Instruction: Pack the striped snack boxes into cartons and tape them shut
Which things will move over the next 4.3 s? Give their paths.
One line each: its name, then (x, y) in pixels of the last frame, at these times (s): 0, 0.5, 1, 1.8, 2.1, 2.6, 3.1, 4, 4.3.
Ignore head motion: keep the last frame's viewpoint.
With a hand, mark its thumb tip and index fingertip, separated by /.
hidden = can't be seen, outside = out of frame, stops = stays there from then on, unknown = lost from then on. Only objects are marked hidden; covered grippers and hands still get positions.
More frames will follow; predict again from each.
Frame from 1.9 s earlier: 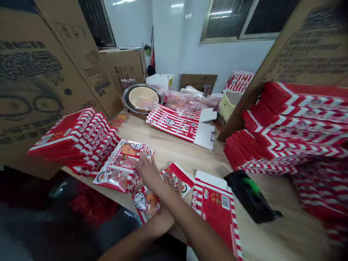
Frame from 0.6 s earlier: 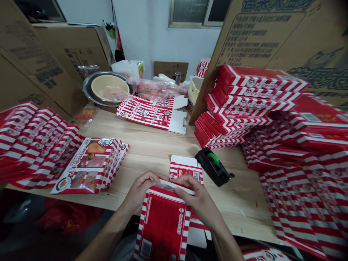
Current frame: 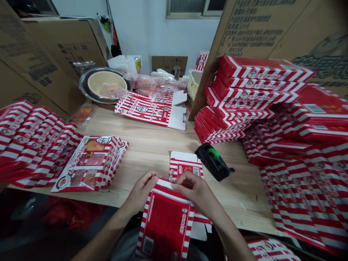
red striped snack box: (166, 223) (167, 225) (174, 227) (179, 229) (181, 227) (184, 231) (189, 241) (160, 208) (168, 216)
left hand: (157, 177)/(160, 180) (156, 189)/(157, 190) (165, 194)/(164, 192) (170, 195)/(167, 191) (171, 192)/(168, 189) (177, 196)/(173, 193) (177, 203)/(172, 201) (160, 169)/(157, 171) (173, 176)/(171, 180)
right hand: (173, 184)/(177, 186) (181, 192)/(172, 189) (197, 196)/(191, 196) (203, 222)/(196, 202) (210, 210)/(199, 201) (213, 219)/(202, 208) (216, 243)/(205, 222) (236, 176)/(231, 179) (237, 177)/(234, 181)

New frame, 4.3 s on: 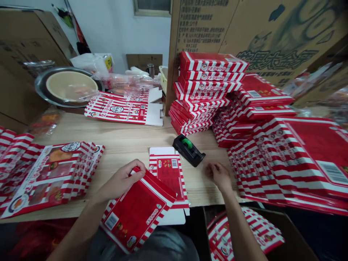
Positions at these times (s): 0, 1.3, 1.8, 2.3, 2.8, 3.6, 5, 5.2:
red striped snack box: (138, 209) (50, 172) (80, 163) (135, 157) (76, 182) (105, 166) (49, 166) (51, 165)
stack of striped snack boxes: (53, 178) (49, 187) (67, 173) (72, 171) (77, 170) (103, 171) (61, 178) (64, 179)
left hand: (143, 170)/(143, 174) outside/(24, 178) (39, 188)/(45, 172) unknown
right hand: (206, 161)/(205, 165) (71, 168)/(48, 171) (83, 160)/(88, 158) (128, 149)/(134, 149) (72, 163)/(50, 168) (98, 167)/(126, 148) (46, 168)/(47, 154) (124, 164)/(118, 155)

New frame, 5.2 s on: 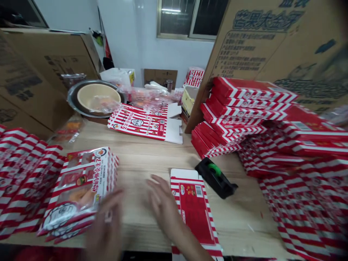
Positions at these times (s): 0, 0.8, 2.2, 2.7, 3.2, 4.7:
red striped snack box: (194, 212) (189, 235) (196, 250) (201, 257) outside (186, 246)
right hand: (153, 193)/(147, 181) (199, 241)/(191, 207) (216, 211)/(211, 211) (209, 212)/(201, 203) (209, 221)/(199, 219) (237, 184)/(234, 187)

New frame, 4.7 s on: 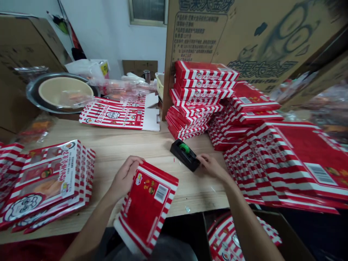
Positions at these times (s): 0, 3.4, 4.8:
red striped snack box: (147, 207) (142, 196) (150, 214)
left hand: (138, 162)/(141, 165) (151, 146)/(154, 150) (146, 167)/(141, 177)
right hand: (198, 156)/(198, 159) (175, 160)/(174, 157) (189, 143)/(193, 131)

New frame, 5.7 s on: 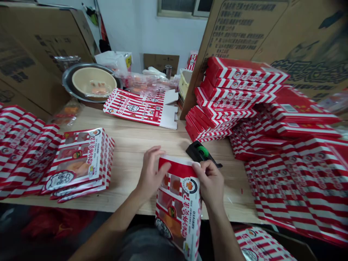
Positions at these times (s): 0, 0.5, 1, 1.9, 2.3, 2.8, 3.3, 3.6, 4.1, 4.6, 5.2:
red striped snack box: (178, 205) (163, 188) (165, 217) (169, 223) (167, 221) (168, 221) (168, 223) (169, 221) (174, 225) (178, 223) (175, 204)
left hand: (172, 169)/(168, 157) (149, 169)/(139, 151) (156, 175)/(155, 185) (164, 176)/(166, 174) (165, 178)/(174, 176) (156, 179)/(165, 177) (157, 181)/(160, 183) (156, 177)/(162, 180) (164, 189)/(164, 185) (168, 190)/(168, 191) (171, 170)/(169, 173)
right hand: (193, 165)/(198, 176) (187, 169)/(189, 160) (185, 187)/(180, 191) (178, 182)/(178, 182) (178, 182)/(174, 177) (175, 182)/(172, 185) (171, 186)/(169, 187) (166, 184)/(169, 186) (165, 188)/(169, 194) (192, 195)/(189, 196) (224, 166)/(219, 167)

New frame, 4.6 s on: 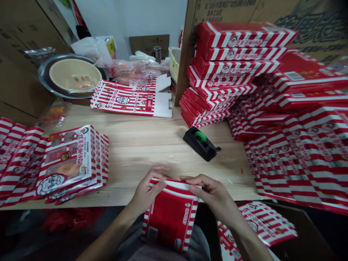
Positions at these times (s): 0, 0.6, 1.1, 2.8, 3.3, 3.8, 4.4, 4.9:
red striped snack box: (171, 216) (165, 196) (164, 197) (216, 183) (289, 164) (245, 163) (242, 168) (242, 168)
flat striped carton: (132, 99) (132, 99) (132, 99) (132, 99) (128, 97) (118, 103) (118, 99) outside
left hand: (164, 180)/(164, 181) (165, 160)/(164, 163) (175, 163)/(172, 166) (170, 124)/(169, 129) (143, 105)/(143, 106) (115, 112)/(112, 112) (105, 97)/(91, 90) (101, 140)/(89, 125)
right hand: (188, 183)/(186, 183) (222, 149)/(217, 150) (221, 153)/(219, 156) (243, 191)/(232, 161) (293, 188)/(313, 170) (225, 167)/(223, 160) (203, 167)/(201, 159) (182, 117)/(189, 106)

